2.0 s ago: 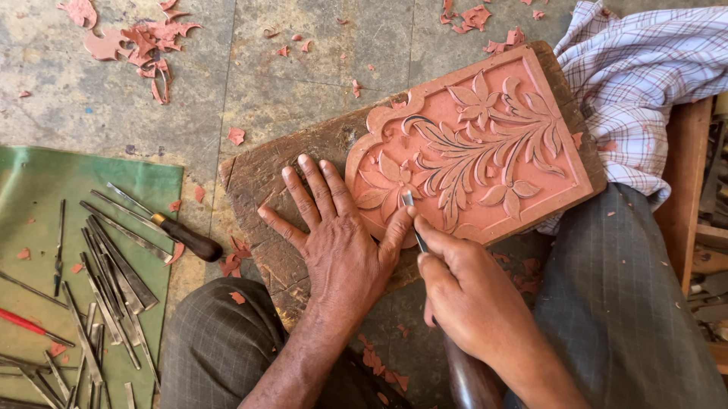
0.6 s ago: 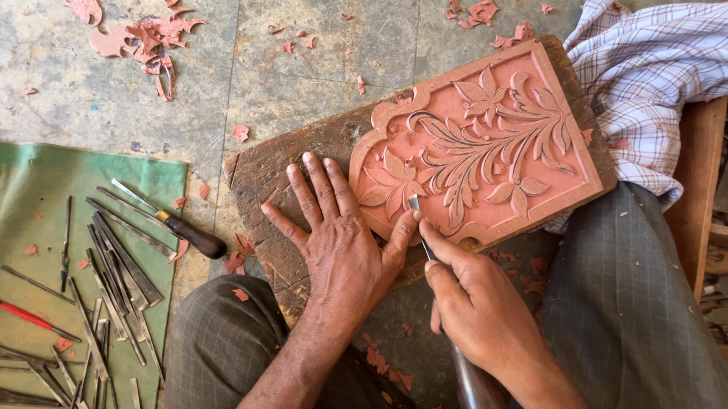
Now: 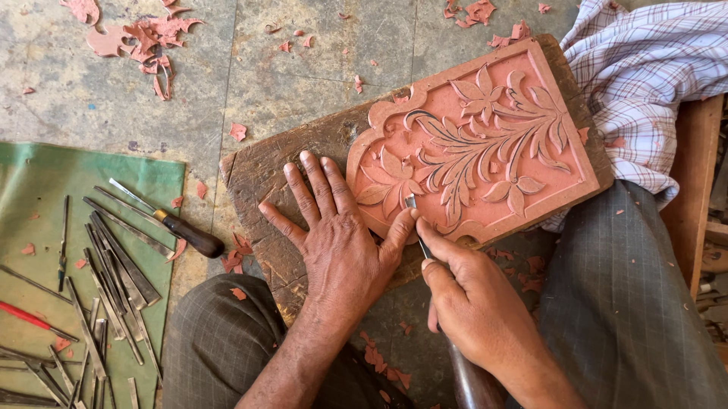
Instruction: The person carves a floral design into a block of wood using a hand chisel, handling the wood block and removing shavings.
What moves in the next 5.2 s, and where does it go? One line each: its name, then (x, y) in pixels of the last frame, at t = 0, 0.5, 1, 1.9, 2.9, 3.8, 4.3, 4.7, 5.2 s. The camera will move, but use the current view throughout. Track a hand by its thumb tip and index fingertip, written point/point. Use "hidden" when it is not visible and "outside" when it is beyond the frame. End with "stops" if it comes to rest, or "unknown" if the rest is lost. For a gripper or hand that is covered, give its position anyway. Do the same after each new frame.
dark-handled carving chisel: (449, 324) (457, 329) (448, 326) (475, 333) (443, 311) (448, 319) (457, 323) (470, 329) (436, 299)
right hand: (421, 262)/(418, 217) (426, 268)/(420, 224) (420, 261)/(417, 217) (439, 276)/(424, 234) (414, 258)/(413, 212) (425, 265)/(418, 219) (425, 267)/(418, 221) (435, 271)/(422, 229) (428, 250)/(426, 196)

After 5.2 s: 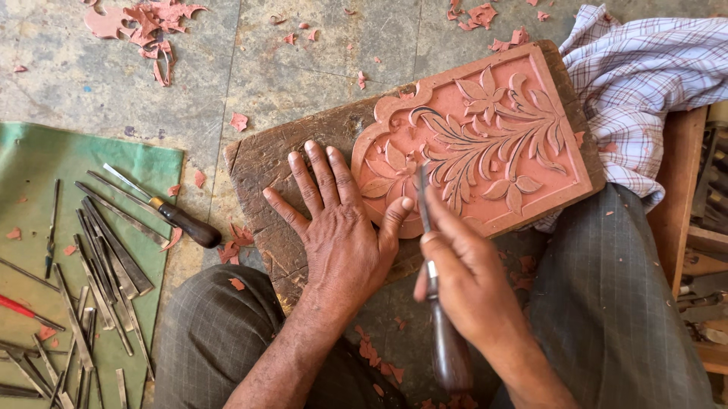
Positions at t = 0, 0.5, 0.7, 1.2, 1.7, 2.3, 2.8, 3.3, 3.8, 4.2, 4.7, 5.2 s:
dark-handled carving chisel: (436, 290) (563, 244) (618, 181) (589, 160) (567, 231) (559, 314) (455, 357) (410, 360) (382, 350) (381, 342) (381, 344) (388, 344)
wood block with pink floral carving: (416, 174) (416, 174) (416, 174) (425, 186) (414, 197) (440, 196) stops
left hand: (408, 199)/(326, 152) (310, 145)/(232, 107) (263, 153)/(194, 133) (294, 184)/(236, 166) (293, 151)/(252, 124) (345, 256)/(237, 204) (345, 242)/(247, 183) (390, 270)/(284, 191) (390, 263)/(293, 179) stops
right hand: (429, 242)/(428, 190) (535, 216)/(533, 189) (601, 149)/(595, 144) (585, 128)/(585, 139) (567, 198)/(569, 208) (552, 275)/(535, 293) (447, 313)/(424, 309) (417, 323)/(400, 286) (392, 306)/(394, 272) (394, 297)/(392, 265) (393, 303)/(392, 272) (399, 302)/(391, 275)

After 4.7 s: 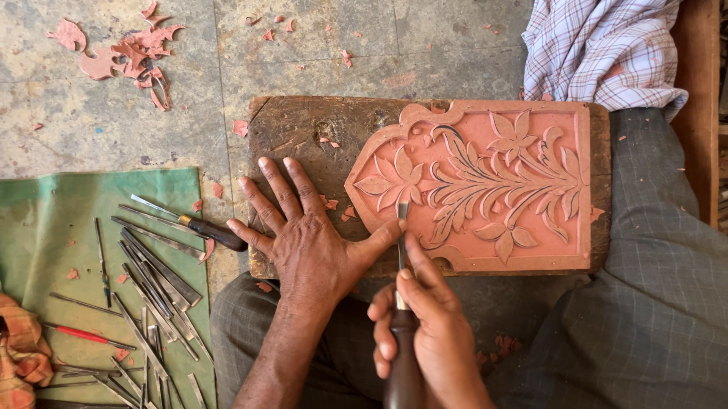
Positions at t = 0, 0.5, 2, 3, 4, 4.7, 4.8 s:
dark-handled carving chisel: (404, 316) (411, 315) (379, 303) (440, 294) (469, 313) (462, 309) (457, 308)
left hand: (401, 227)/(283, 165) (402, 230)/(284, 164) (399, 220)/(281, 163) (397, 219)/(279, 162) (420, 227)/(296, 169) (420, 222)/(298, 165) (418, 221)/(298, 165)
right hand: (409, 277)/(410, 237) (415, 275)/(409, 239) (392, 262)/(402, 220) (453, 254)/(463, 202) (451, 275)/(430, 235) (442, 265)/(427, 224) (439, 264)/(425, 223)

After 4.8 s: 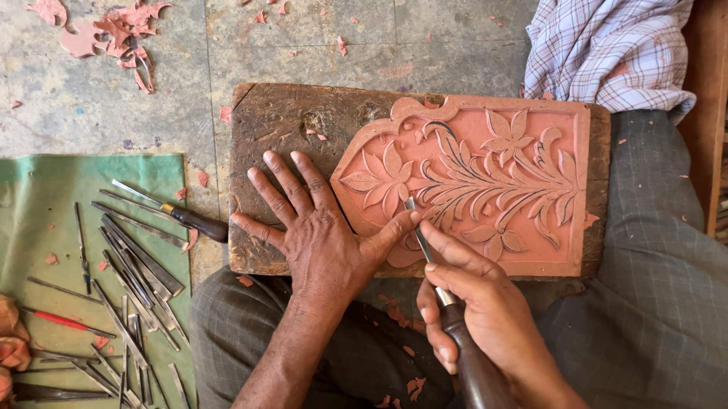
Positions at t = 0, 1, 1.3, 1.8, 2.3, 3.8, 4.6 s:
dark-handled carving chisel: (450, 309) (472, 307) (460, 307) (437, 297) (469, 302) (428, 292) (461, 292)
left hand: (414, 219)/(290, 159) (418, 223)/(293, 160) (417, 219)/(295, 158) (411, 206)/(294, 155) (421, 221)/(301, 158) (405, 204)/(297, 159) (413, 217)/(302, 161)
right hand: (434, 264)/(421, 221) (451, 265)/(429, 226) (444, 268)/(425, 226) (426, 253)/(413, 209) (450, 267)/(428, 227) (419, 254)/(410, 206) (445, 259)/(422, 228)

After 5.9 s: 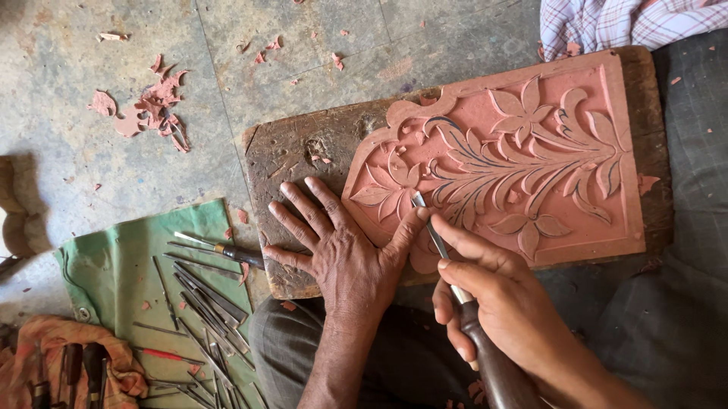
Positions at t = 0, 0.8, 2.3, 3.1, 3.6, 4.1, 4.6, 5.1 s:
dark-handled carving chisel: (468, 307) (466, 303) (473, 306) (466, 303) (487, 312) (478, 310) (483, 307) (480, 300)
right hand: (448, 267)/(430, 219) (446, 262)/(427, 213) (451, 264)/(435, 221) (444, 257)/(429, 198) (464, 271)/(441, 226) (453, 265)/(432, 219) (457, 267)/(431, 215) (453, 260)/(431, 215)

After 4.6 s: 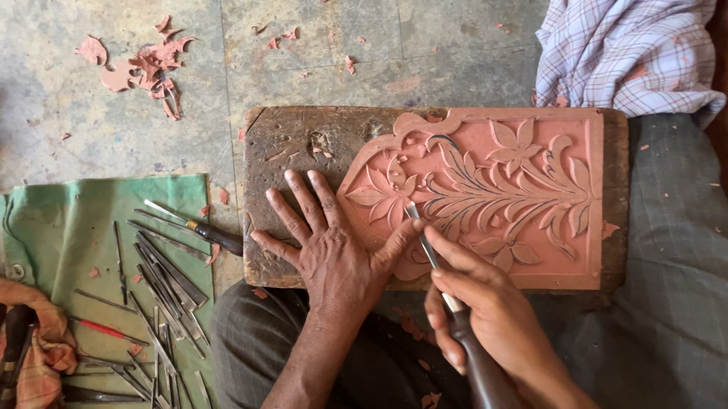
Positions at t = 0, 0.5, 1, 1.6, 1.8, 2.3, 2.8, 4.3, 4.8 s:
dark-handled carving chisel: (458, 315) (456, 308) (455, 305) (474, 316) (466, 314) (470, 312) (463, 307) outside outside
left hand: (420, 227)/(305, 175) (417, 222)/(305, 175) (413, 221)/(304, 176) (423, 236)/(304, 176) (418, 230)/(304, 178) (423, 229)/(305, 173) (408, 218)/(308, 180) unknown
right hand: (441, 275)/(420, 225) (438, 268)/(420, 225) (437, 264)/(419, 218) (456, 278)/(436, 237) (449, 276)/(428, 231) (450, 274)/(429, 228) (448, 267)/(429, 212) (532, 408)/(517, 338) (498, 394)/(500, 356)

